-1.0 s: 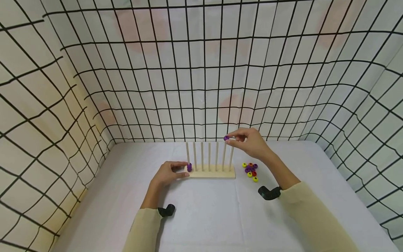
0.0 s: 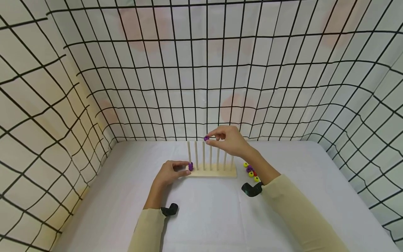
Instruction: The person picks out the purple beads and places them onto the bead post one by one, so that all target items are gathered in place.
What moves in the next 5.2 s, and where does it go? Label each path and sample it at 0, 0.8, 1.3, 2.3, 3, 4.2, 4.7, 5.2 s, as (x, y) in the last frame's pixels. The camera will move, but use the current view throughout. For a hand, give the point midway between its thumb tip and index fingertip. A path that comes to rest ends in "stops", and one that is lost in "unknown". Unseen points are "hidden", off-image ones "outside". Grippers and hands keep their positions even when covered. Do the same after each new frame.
purple bead: (207, 139) (189, 139) (188, 142) (191, 163) stops
right hand: (209, 140) (192, 142) (192, 143) (215, 137) (246, 144) (260, 161) (261, 165) (260, 166)

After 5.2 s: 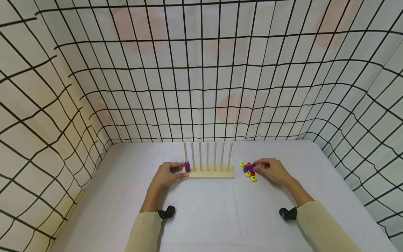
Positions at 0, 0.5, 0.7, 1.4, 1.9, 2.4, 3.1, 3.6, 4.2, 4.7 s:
purple bead: (254, 165) (254, 166) (254, 165) (252, 158) (249, 147) (238, 140) (223, 138) (209, 135) (195, 137) (188, 140)
right hand: (257, 166) (256, 166) (257, 166) (255, 160) (251, 150) (242, 143) (226, 140) (212, 137) (198, 140) (190, 141)

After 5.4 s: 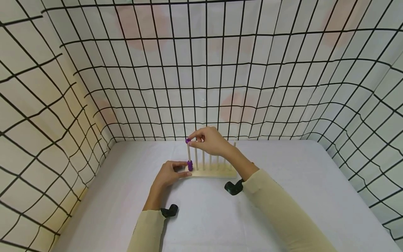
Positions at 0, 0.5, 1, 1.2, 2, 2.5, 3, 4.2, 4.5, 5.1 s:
purple bead: (188, 141) (188, 142) (190, 160) stops
right hand: (191, 142) (191, 143) (192, 142) (195, 141) (222, 136) (242, 140) (253, 147) (258, 166) stops

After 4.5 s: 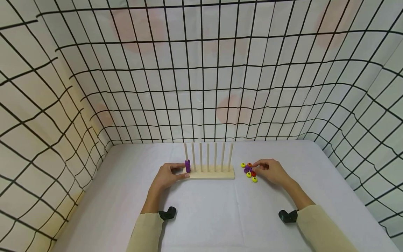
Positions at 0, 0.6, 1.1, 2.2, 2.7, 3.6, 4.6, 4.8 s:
purple bead: (252, 169) (251, 169) (251, 168) (254, 161) (253, 151) (238, 139) (216, 138) (213, 139)
right hand: (255, 168) (255, 169) (254, 170) (258, 162) (255, 153) (241, 141) (219, 141) (216, 141)

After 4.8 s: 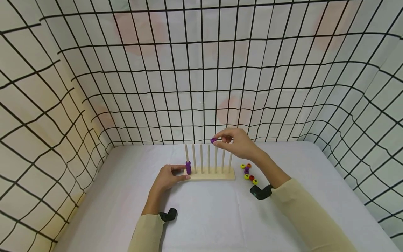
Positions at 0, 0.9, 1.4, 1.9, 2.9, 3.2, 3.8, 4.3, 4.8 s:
purple bead: (213, 140) (195, 142) (188, 142) (186, 142) (188, 161) stops
right hand: (216, 142) (198, 144) (191, 144) (189, 145) (192, 145) (195, 144) (214, 139) (231, 142) (243, 149)

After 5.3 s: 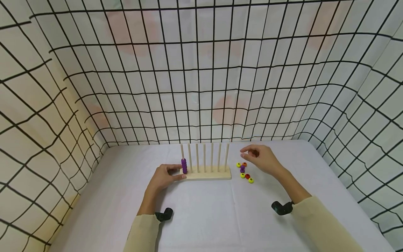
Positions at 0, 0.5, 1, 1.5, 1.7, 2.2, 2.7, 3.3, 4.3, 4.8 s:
purple bead: (242, 167) (242, 167) (242, 167) (242, 167) (243, 168) (243, 168) (243, 168) (244, 166) (239, 149) (232, 140)
right hand: (243, 154) (245, 159) (246, 165) (246, 168) (246, 168) (245, 167) (245, 168) (247, 167) (243, 151) (236, 142)

